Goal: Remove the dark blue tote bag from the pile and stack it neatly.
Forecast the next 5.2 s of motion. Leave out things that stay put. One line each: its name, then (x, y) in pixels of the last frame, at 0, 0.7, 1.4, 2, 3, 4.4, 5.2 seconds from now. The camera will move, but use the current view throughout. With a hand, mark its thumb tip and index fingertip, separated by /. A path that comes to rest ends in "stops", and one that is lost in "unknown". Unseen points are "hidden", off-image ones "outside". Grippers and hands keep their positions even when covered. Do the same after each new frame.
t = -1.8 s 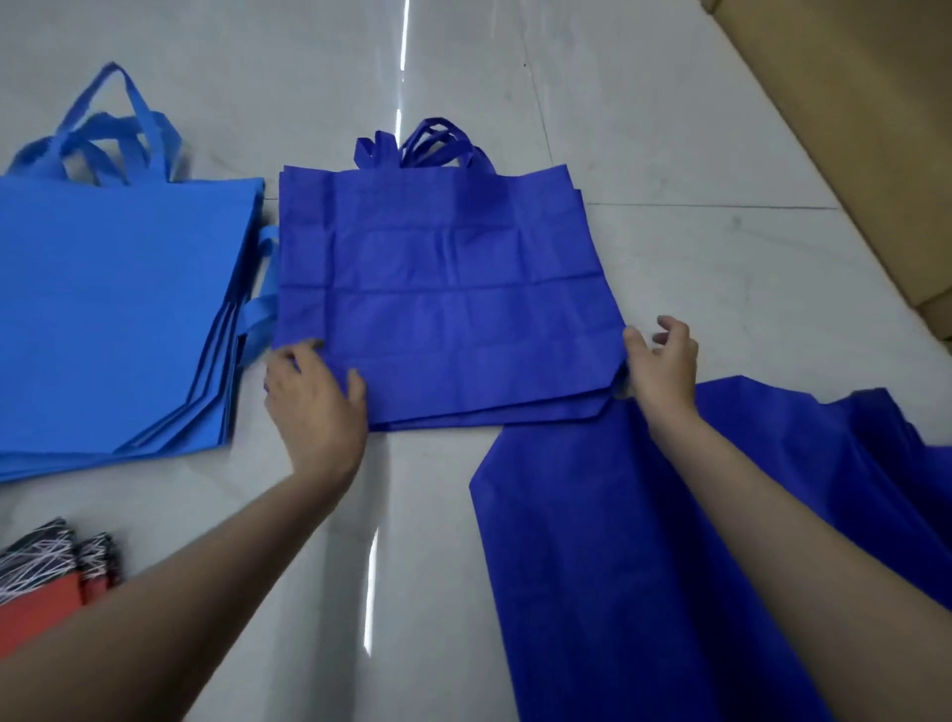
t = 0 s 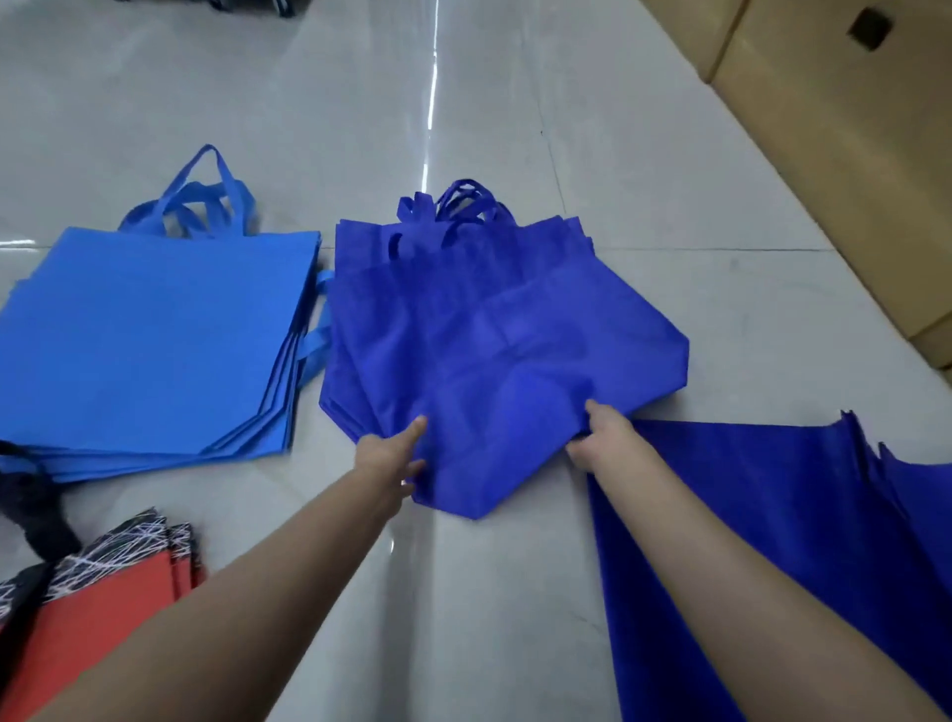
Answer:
dark blue tote bag: hidden hidden hidden hidden hidden (544, 619) (560, 655)
dark blue tote bag: (506, 372) (567, 338) stops
dark blue tote bag: (759, 551) (740, 615) (530, 646) (473, 411) (477, 574) (491, 312) (491, 312)
left hand: (428, 413)/(400, 432) (670, 564)/(604, 539) (401, 588)/(396, 570) (143, 443)/(141, 467) (349, 516)/(353, 528) (339, 557)/(349, 542) (400, 575)/(419, 541)
right hand: (583, 402)/(578, 397) (906, 622)/outside (686, 632)/(696, 600) (839, 346)/(764, 310) (478, 427)/(461, 300) (603, 457)/(629, 441) (643, 539)/(654, 467)

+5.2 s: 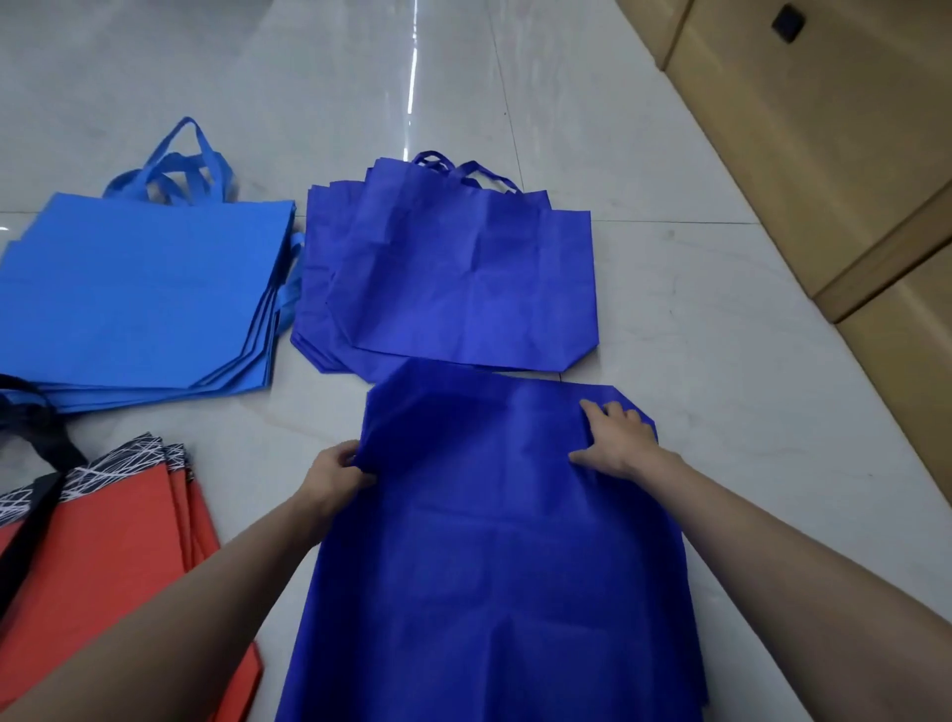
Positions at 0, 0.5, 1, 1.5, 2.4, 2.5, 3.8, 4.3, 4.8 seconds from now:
dark blue tote bag: (498, 543) (463, 532) (461, 237) (441, 195) (432, 281) (431, 296) (423, 510) (448, 546) (446, 503)
dark blue tote bag: (573, 290) (573, 290) hidden hidden (557, 251) (558, 264) (626, 435) stops
stack of dark blue tote bags: (320, 268) (320, 268) (320, 268) (320, 268) (429, 387) (427, 405) (442, 323) stops
left hand: (365, 480)/(382, 455) (340, 410)/(350, 424) (256, 128)/(274, 169) (210, 214)/(250, 251) (339, 337)/(298, 336) (335, 354)/(292, 352) (270, 477)/(295, 450) (300, 502)/(308, 477) (308, 420)/(304, 417)
right hand: (572, 455)/(585, 399) (527, 437)/(527, 424) (592, 103)/(599, 126) (518, 298)/(485, 256) (538, 306)/(573, 305) (537, 321)/(572, 320) (527, 467)/(526, 428) (596, 505)/(612, 473) (627, 429)/(634, 400)

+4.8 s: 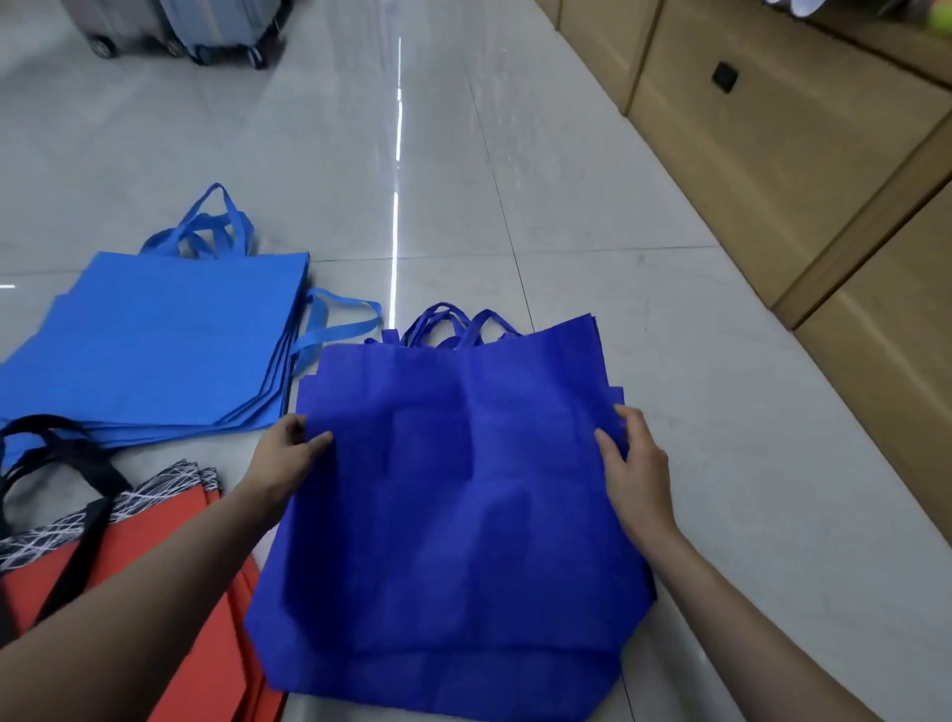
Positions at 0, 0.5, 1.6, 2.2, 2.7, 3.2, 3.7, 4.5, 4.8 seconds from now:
dark blue tote bag: (454, 499) (459, 504) (462, 484) (472, 438) (484, 467) (483, 490) (481, 498) (496, 506) (499, 535)
left hand: (330, 435)/(327, 432) (321, 413)/(308, 400) (313, 502)/(315, 498) (332, 475)/(324, 486) (345, 487)/(330, 502) (350, 510)/(325, 521) (444, 507)/(428, 463) (442, 526)/(436, 475) (445, 560)/(432, 500)
right hand: (604, 425)/(608, 400) (604, 440)/(612, 439) (569, 645)/(543, 567) (616, 447)/(620, 473) (613, 457)/(628, 478) (627, 501)/(655, 499) (515, 502)/(520, 465) (530, 400)/(532, 393) (535, 473)/(507, 444)

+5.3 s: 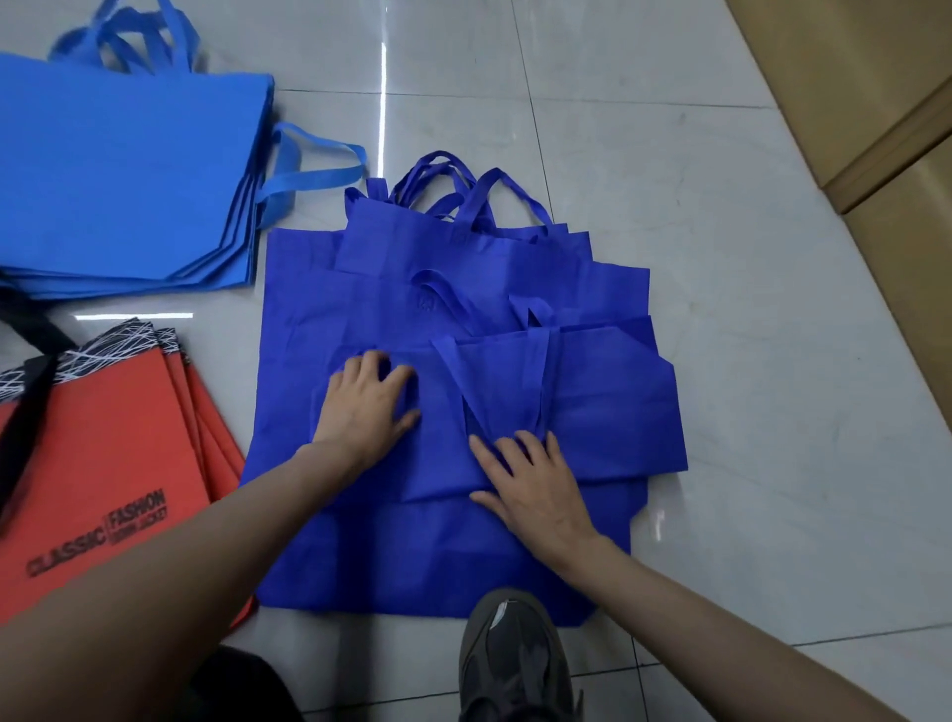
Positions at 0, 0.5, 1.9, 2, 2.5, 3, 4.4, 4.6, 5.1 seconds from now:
dark blue tote bag: (506, 414) (501, 410) (525, 389) (511, 391) (512, 379) (509, 398) (663, 338) (679, 363) (704, 330)
left hand: (420, 409)/(409, 362) (370, 438)/(350, 450) (471, 352)/(469, 326) (445, 345)/(442, 313) (500, 384)/(484, 342) (479, 418)/(461, 374) (567, 331)/(571, 293) (552, 373)/(563, 322) (530, 406)/(537, 341)
right hand: (476, 498)/(485, 443) (542, 485)/(518, 416) (512, 371)/(507, 332) (505, 381)/(504, 346) (531, 365)/(537, 326) (532, 431)/(540, 386) (703, 379)/(708, 384) (717, 400)/(722, 414) (659, 366)/(720, 346)

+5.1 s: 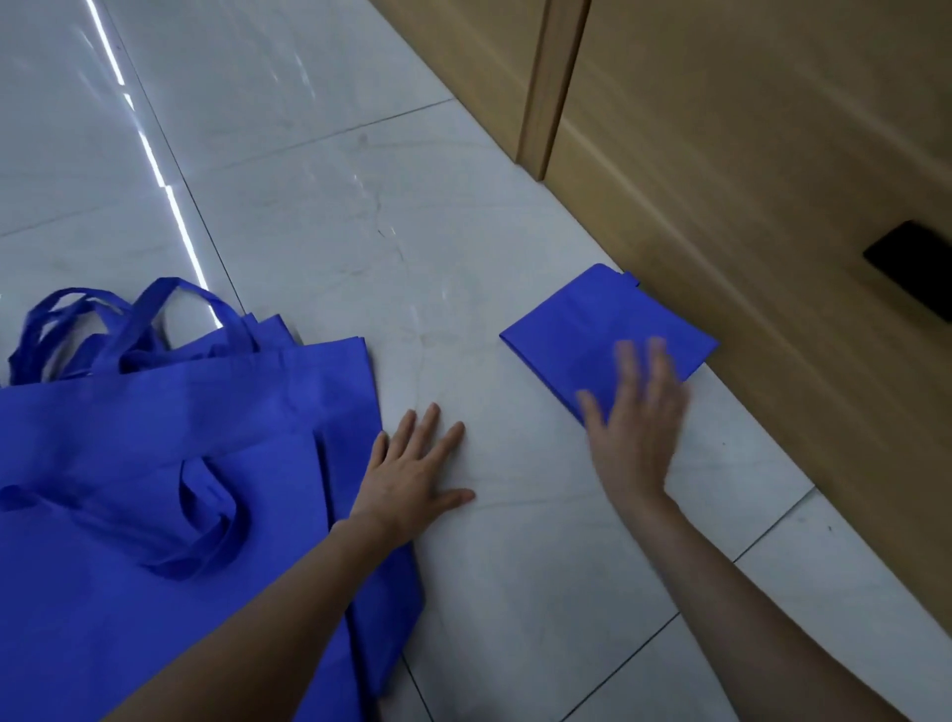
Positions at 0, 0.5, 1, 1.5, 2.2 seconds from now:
dark blue tote bag: (607, 335) (619, 328) (690, 358) (690, 358) hidden
left hand: (483, 498)/(457, 413) (477, 486)/(458, 415) (411, 430)/(387, 382) (364, 517)/(275, 452) (407, 557)/(360, 500)
right hand: (584, 388)/(629, 344) (578, 387)/(578, 351) (499, 344)/(495, 303) (402, 504)/(375, 431) (453, 502)/(427, 464)

